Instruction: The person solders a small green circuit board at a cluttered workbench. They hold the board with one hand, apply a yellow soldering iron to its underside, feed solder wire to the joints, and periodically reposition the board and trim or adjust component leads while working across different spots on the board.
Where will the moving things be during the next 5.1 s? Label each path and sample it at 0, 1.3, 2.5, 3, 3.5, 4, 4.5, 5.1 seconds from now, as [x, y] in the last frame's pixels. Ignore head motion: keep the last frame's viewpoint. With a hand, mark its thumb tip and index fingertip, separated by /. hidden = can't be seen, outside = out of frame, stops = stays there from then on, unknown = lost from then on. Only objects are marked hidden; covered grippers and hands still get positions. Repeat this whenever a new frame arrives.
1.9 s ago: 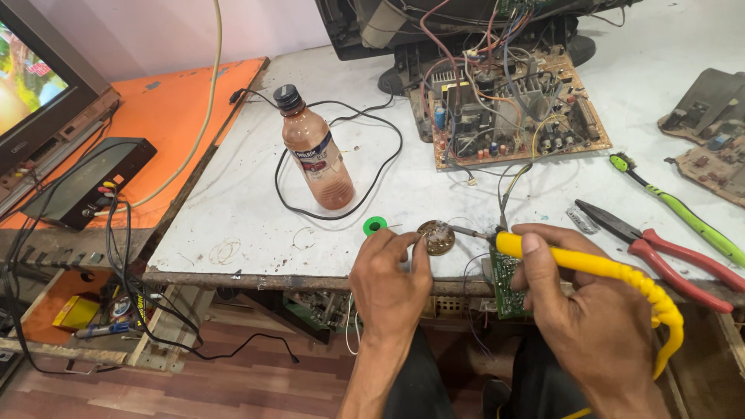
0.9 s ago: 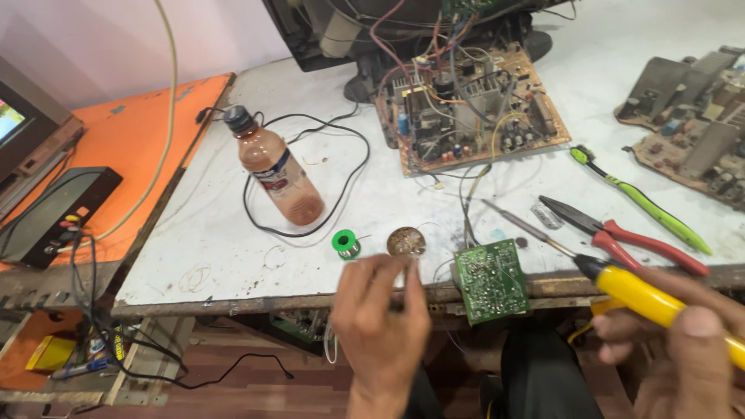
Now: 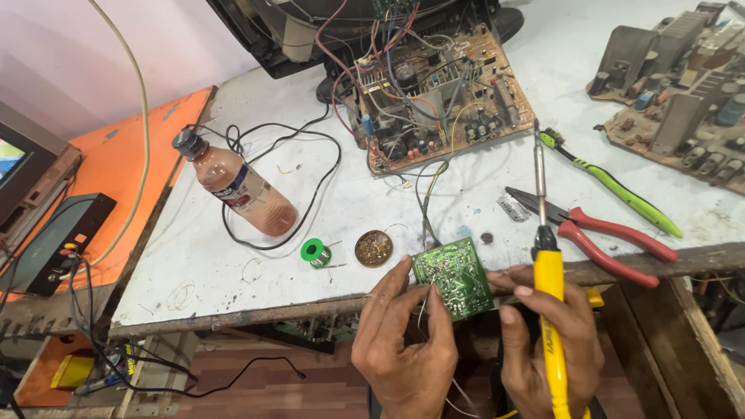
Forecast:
yellow soldering iron: [548, 274] [601, 277] [655, 335] [639, 379] [617, 389] [608, 383] [603, 380] [600, 375]
thin white wire: [421, 317] [471, 327] [438, 311] [437, 312] [442, 317] hidden hidden hidden
left hand: [432, 292]/[424, 287] [470, 334]/[461, 336] [448, 295]/[439, 287] [442, 291]/[436, 285] [443, 289]/[436, 282] [447, 287]/[440, 282] stops
right hand: [510, 304]/[528, 289] [562, 329]/[605, 275] [682, 335]/[627, 317] [654, 361]/[620, 380] [655, 409]/[620, 371] [651, 403]/[620, 371] [644, 395]/[620, 365] [642, 388]/[617, 362]

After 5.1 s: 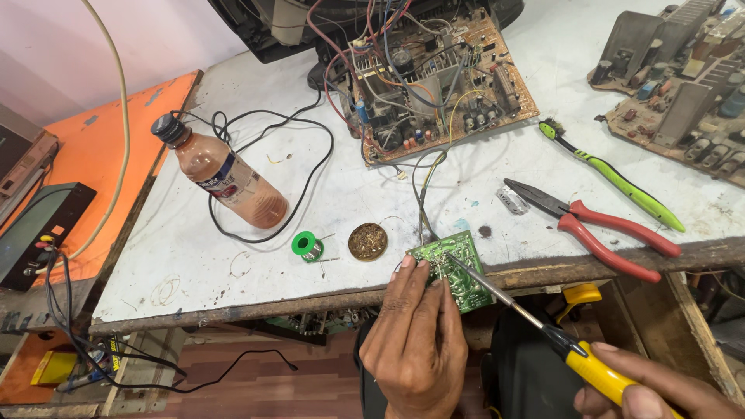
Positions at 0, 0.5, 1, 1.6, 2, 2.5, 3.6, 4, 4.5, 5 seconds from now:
yellow soldering iron: [590, 365] [588, 363] [583, 360] [596, 362] [593, 361] [591, 362] [594, 360] [595, 360] [600, 356] [616, 354]
right hand: [631, 379]/[607, 353] [631, 376]/[611, 355] [623, 372]/[601, 349] [640, 373]/[613, 346] [639, 375]/[616, 350] [633, 375]/[614, 351] [641, 372]/[616, 348] [642, 373]/[616, 349] [649, 368]/[619, 341] [673, 367]/[632, 335]

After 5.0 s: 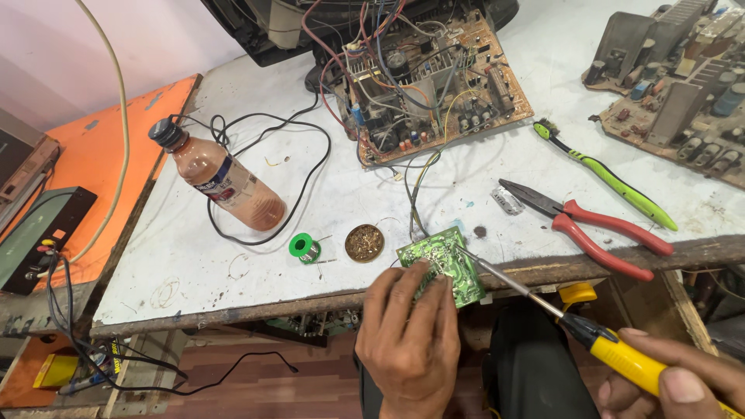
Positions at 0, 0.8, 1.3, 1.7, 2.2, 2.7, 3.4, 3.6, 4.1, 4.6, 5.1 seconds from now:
yellow soldering iron: [615, 353] [598, 353] [595, 347] [596, 343] [591, 339] [593, 340] [599, 325] [529, 246] [416, 226] [414, 224] [564, 204]
small green circuit board: [445, 268] [449, 268] [448, 268] [448, 268] [449, 268] [450, 268] [456, 267] [462, 263] [465, 262] [468, 261] [471, 260]
thin white wire: hidden hidden hidden hidden hidden hidden [368, 343] [379, 339] [393, 328] [397, 327] [390, 334]
left hand: [446, 285]/[438, 276] [438, 279]/[434, 267] [437, 278]/[431, 266] [438, 279]/[433, 266] [440, 279]/[436, 267] [441, 279]/[436, 266] [445, 277]/[441, 262] [452, 274]/[445, 261] [467, 267]/[459, 253] [476, 266]/[464, 249] [464, 272]/[455, 257]
right hand: [672, 365]/[631, 334] [646, 364]/[616, 336] [646, 351]/[614, 327] [645, 342]/[614, 322] [637, 333]/[609, 316] [640, 340]/[612, 320] [639, 327]/[606, 302] [559, 234]/[540, 220] [405, 228]/[407, 224] [395, 226]/[404, 223] [621, 202]/[588, 193]

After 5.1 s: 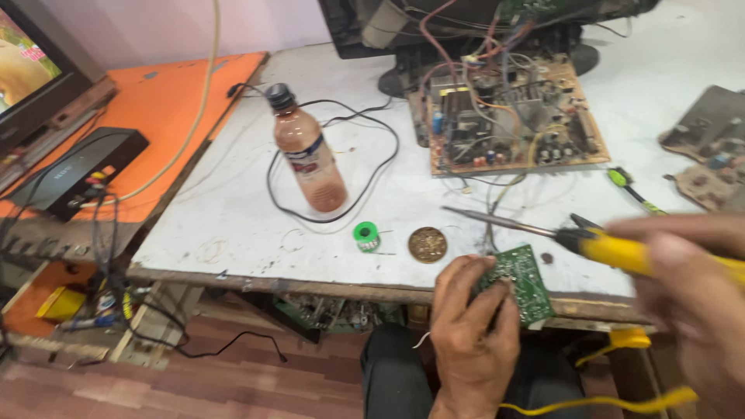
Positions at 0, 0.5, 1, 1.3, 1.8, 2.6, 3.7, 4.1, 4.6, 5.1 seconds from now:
yellow soldering iron: [617, 253] [656, 375] [641, 376] [638, 370] [642, 369] [640, 368] [641, 366] [646, 365] [641, 368] [688, 372]
thin white wire: [421, 340] [412, 350] stops
right hand: [680, 262]/[643, 247] [703, 389]/[669, 362] [674, 387]/[651, 365] [670, 384]/[648, 358] [674, 383]/[649, 355] [673, 379]/[649, 353] [677, 384]/[650, 355] [684, 384]/[656, 359] [672, 386]/[650, 365] [744, 400]/[706, 374]

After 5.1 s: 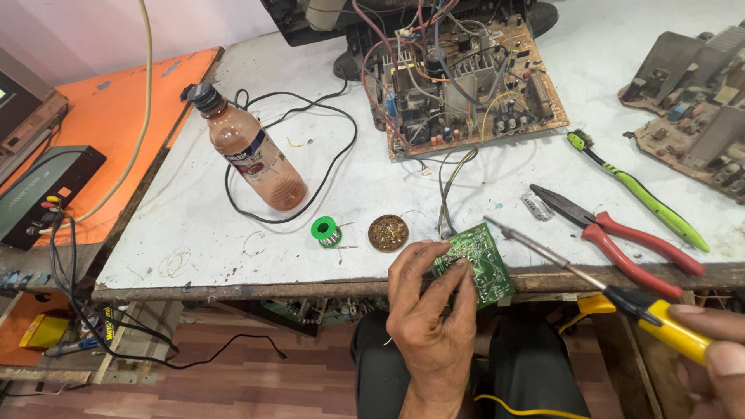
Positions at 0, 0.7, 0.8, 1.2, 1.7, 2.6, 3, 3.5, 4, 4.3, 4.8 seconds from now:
yellow soldering iron: [668, 326] [598, 290] [596, 278] [558, 262] [543, 255] [534, 237] [532, 233] [546, 228] [538, 219] [529, 231] [548, 218]
small green circuit board: [476, 268] [468, 264] [469, 266] [464, 263] [463, 265] [461, 266] [464, 265] stops
thin white wire: [388, 341] [383, 341] [383, 339] [380, 338] [397, 326] [432, 304] [445, 312] [441, 320] [445, 326] stops
left hand: [469, 274]/[467, 261] [460, 271]/[456, 258] [458, 273]/[454, 258] [455, 271]/[451, 258] [456, 272]/[452, 259] [460, 313]/[398, 237] [465, 309]/[421, 245] [466, 314]/[426, 241] [468, 311]/[435, 242] stops
right hand: [722, 347]/[686, 326] [625, 321]/[618, 294] [585, 311]/[589, 275] [525, 289]/[530, 270] [500, 280]/[514, 261] [450, 281]/[503, 247] [464, 277]/[500, 240] [471, 261]/[513, 239] [469, 256]/[513, 233] [463, 265]/[503, 244] [472, 256]/[517, 237]

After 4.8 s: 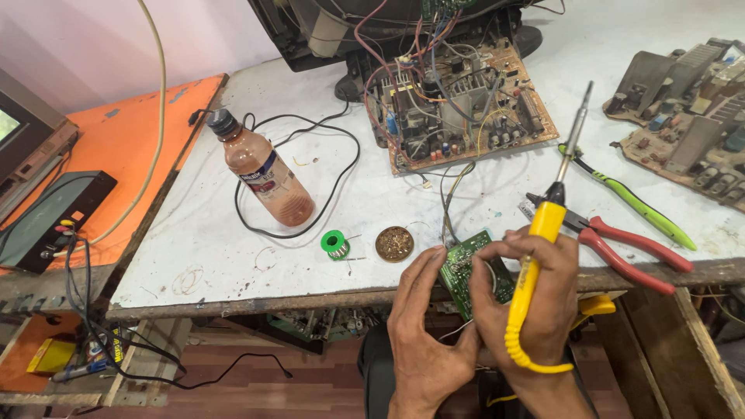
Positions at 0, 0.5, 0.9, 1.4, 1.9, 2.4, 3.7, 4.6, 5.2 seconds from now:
yellow soldering iron: [545, 223] [545, 238] [535, 244] [552, 226] [624, 233] [608, 255] [613, 254] stops
thin white wire: [454, 332] [455, 326] [453, 327] [459, 328] [487, 307] [482, 306] [483, 313] stops
left hand: [478, 315]/[441, 251] [476, 314]/[441, 250] [471, 314]/[439, 249] [475, 318]/[440, 250] [468, 314]/[436, 237] stops
right hand: [474, 263]/[517, 243] [474, 270]/[520, 248] [469, 274]/[510, 255] [477, 265]/[523, 244] [532, 256]/[600, 244] [533, 260]/[580, 266] [533, 260]/[590, 264] stops

